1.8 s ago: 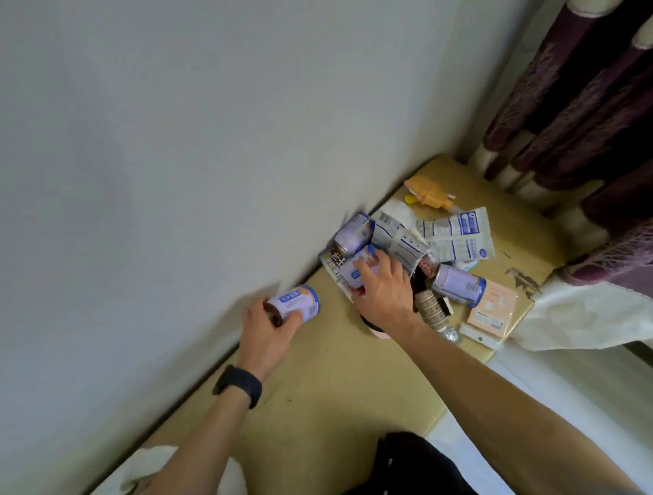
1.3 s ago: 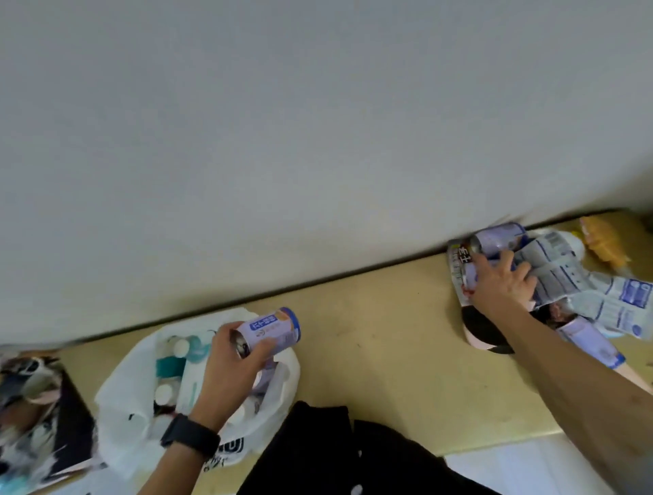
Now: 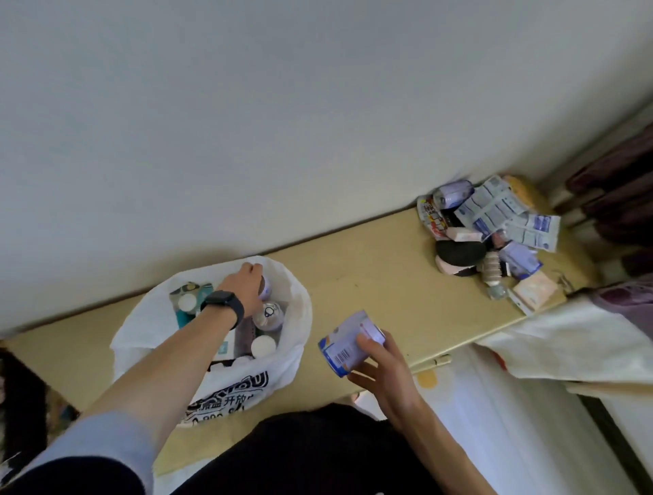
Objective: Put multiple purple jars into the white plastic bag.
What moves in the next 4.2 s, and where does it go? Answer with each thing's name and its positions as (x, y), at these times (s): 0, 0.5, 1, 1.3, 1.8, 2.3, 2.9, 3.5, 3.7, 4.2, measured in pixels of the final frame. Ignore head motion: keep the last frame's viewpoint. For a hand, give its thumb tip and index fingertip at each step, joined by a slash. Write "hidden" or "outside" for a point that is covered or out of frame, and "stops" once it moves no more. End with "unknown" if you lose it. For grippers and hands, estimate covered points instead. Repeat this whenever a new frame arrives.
purple can: (350, 343) (361, 346) (336, 329) (336, 328) (327, 322) (326, 319) (249, 307) (206, 327) stops
white plastic bag: (212, 342) (212, 342) (212, 342) (222, 341) (227, 345) (216, 339) (233, 335) (242, 335) (240, 330) (214, 329)
left hand: (261, 297)/(257, 274) (266, 290)/(278, 280) (274, 284)/(280, 283) (272, 267)/(259, 262) (258, 269)/(257, 250) (231, 229)/(228, 236) (165, 326)/(151, 274) (137, 327)/(154, 309) (144, 344)/(145, 299) (251, 265)/(256, 223)
right hand: (358, 338)/(354, 335) (366, 342)/(366, 336) (337, 325)/(345, 317) (336, 323)/(346, 315) (326, 317)/(335, 310) (326, 313)/(335, 308) (232, 321)/(251, 289) (206, 336)/(212, 294) (219, 281)/(222, 237) (316, 293)/(330, 264)

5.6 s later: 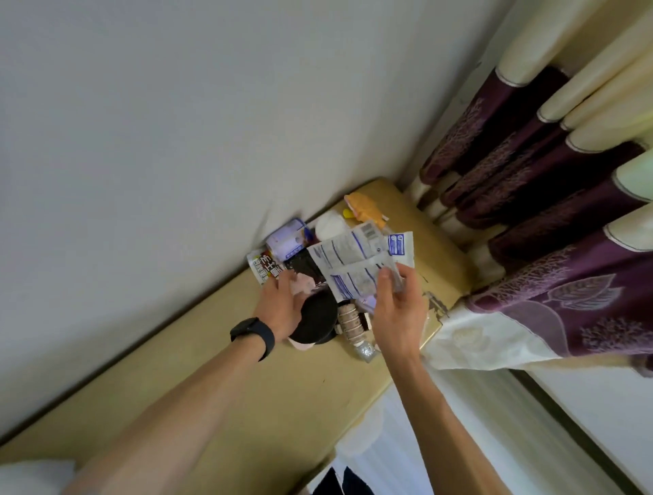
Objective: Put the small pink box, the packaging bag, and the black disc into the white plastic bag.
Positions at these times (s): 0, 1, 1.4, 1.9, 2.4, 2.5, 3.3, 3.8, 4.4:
white plastic bag: (36, 479) (36, 479) (36, 479) (36, 479) outside outside outside outside outside
small pink box: (301, 285) outside outside outside outside outside stops
white and blue printed pouch: (354, 261) (212, 390) outside outside outside outside outside stops
black disc: (315, 315) (175, 370) outside outside outside outside outside outside outside
left hand: (302, 291)/(295, 276) outside outside outside outside outside outside outside unknown
right hand: (387, 270)/(383, 271) (188, 432)/(186, 417) outside outside outside outside outside outside outside

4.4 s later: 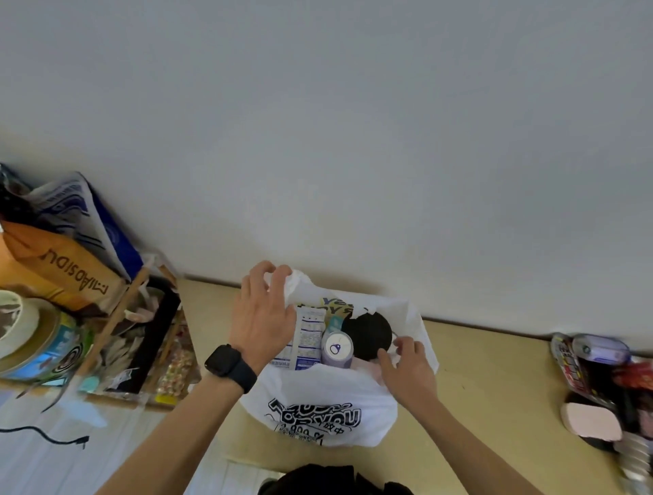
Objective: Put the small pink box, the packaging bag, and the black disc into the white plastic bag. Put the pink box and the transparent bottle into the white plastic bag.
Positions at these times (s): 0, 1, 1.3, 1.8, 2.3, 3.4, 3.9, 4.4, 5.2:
white plastic bag: (332, 367) (330, 372) (342, 371) (317, 343) (317, 343) (317, 343) (317, 343) (317, 343) (335, 375)
pink oval box: (592, 421) (592, 421) (592, 421) (592, 421) (592, 421) (600, 400) (453, 351) (391, 361) (395, 404)
ribbed translucent bottle: (634, 455) (634, 455) (634, 455) (634, 455) (634, 455) outside (512, 404) (470, 339) (367, 344)
left hand: (286, 308)/(288, 275) (272, 381)/(284, 330) (299, 365)/(306, 337) (491, 379)/(493, 350) (596, 446)/(588, 414) (581, 420)/(564, 387) (422, 370)/(423, 339) (370, 387)/(371, 355) (279, 326)/(302, 305)
right hand: (381, 351)/(391, 344) (444, 396)/(441, 378) (461, 405)/(462, 384) (540, 437)/(547, 429) outside outside/(644, 468) (509, 415)/(490, 416) (466, 354)/(457, 360) (374, 338)/(386, 350)

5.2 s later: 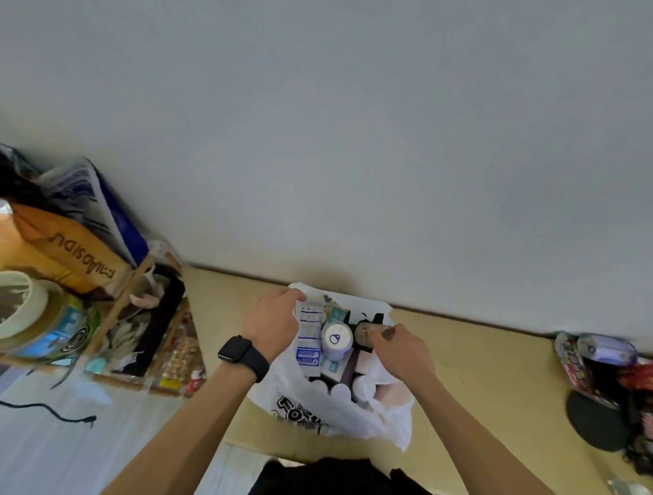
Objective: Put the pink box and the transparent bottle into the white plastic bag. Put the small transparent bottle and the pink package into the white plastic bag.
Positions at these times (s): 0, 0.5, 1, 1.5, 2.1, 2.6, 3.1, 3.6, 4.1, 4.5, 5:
white plastic bag: (335, 365) (333, 368) (349, 370) (339, 365) (343, 322) (338, 343) (350, 348) (341, 327) stops
small clear bottle with white cap: (624, 487) (624, 487) (624, 487) (624, 487) (624, 487) (624, 487) (624, 487) (624, 487) (624, 487) (623, 491) (597, 485)
left hand: (279, 313)/(303, 294) (289, 312)/(313, 300) (281, 313)/(309, 298) (290, 290)/(312, 295) (270, 206)/(305, 192) (289, 309)/(294, 306) (285, 341)/(298, 305) (452, 354)/(458, 325) (597, 447)/(604, 428) (529, 454)/(541, 433) outside/(608, 476)
right hand: (373, 328)/(385, 341) (356, 395)/(399, 378) (468, 358)/(462, 376) (440, 325)/(451, 312) (475, 238)/(472, 245) (414, 322)/(405, 310) (415, 358)/(441, 314) (464, 392)/(476, 370) outside (631, 486)/(641, 479) (624, 478)/(609, 490)

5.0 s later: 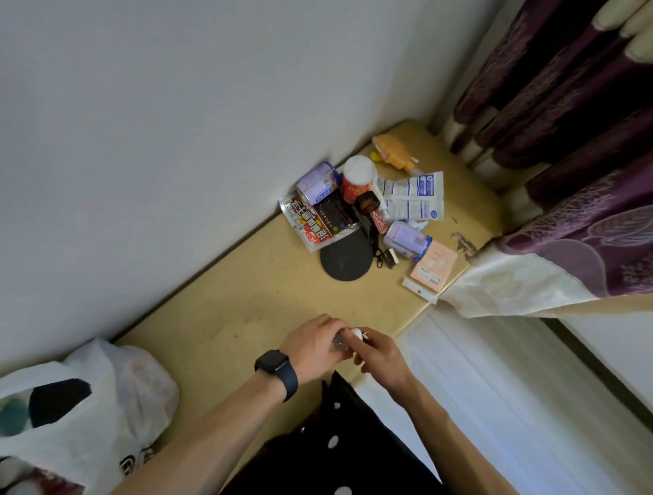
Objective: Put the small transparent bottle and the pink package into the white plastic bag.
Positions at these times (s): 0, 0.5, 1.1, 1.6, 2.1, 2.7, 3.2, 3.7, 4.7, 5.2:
white plastic bag: (82, 418) (82, 418) (82, 418) (82, 418) (82, 418) (82, 418) (76, 444) (57, 452) (45, 464) (45, 464)
small clear bottle with white cap: (348, 338) (295, 332) (237, 370) outside outside outside outside hidden hidden hidden
flat pink package: (432, 268) (433, 265) (331, 347) (52, 388) outside outside outside outside hidden hidden
left hand: (352, 346)/(349, 324) (303, 342)/(296, 322) (249, 380)/(245, 361) outside outside outside outside outside (132, 365)/(121, 322) (285, 332)/(283, 302)
right hand: (346, 331)/(345, 348) (420, 272)/(449, 286) (321, 363)/(320, 367) outside outside outside outside outside (210, 373)/(207, 350) (381, 299)/(396, 281)

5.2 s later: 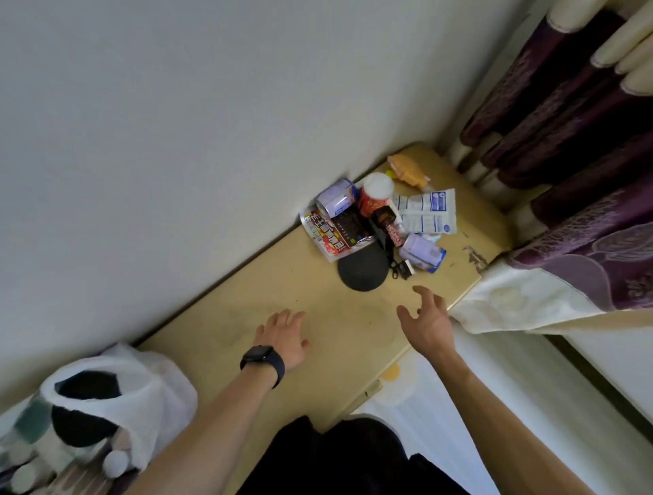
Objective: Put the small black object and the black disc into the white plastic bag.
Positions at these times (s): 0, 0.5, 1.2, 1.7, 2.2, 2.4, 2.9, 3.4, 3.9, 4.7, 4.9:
white plastic bag: (97, 424) (97, 424) (97, 424) (97, 424) (97, 424) (97, 424) (97, 424) (76, 468) outside stops
small black keychain: (404, 269) (401, 272) (356, 311) (245, 330) (244, 392) (183, 439) outside hidden hidden hidden hidden
black disc: (363, 267) (363, 267) (363, 267) (343, 276) (306, 324) (262, 370) (159, 411) (83, 471) (79, 426) stops
left hand: (306, 338)/(303, 309) (304, 347)/(298, 322) (331, 329)/(335, 342) (247, 350)/(252, 367) (213, 373)/(233, 378) (135, 414)/(156, 426) outside outside outside (274, 404)/(277, 366) (289, 378)/(289, 345)
right hand: (400, 307)/(413, 290) (401, 275)/(398, 265) (357, 315)/(355, 307) (330, 288)/(365, 260) (305, 328)/(311, 314) (255, 383)/(258, 377) (123, 453)/(133, 450) outside/(72, 485) outside (328, 380)/(326, 359) (350, 339)/(356, 318)

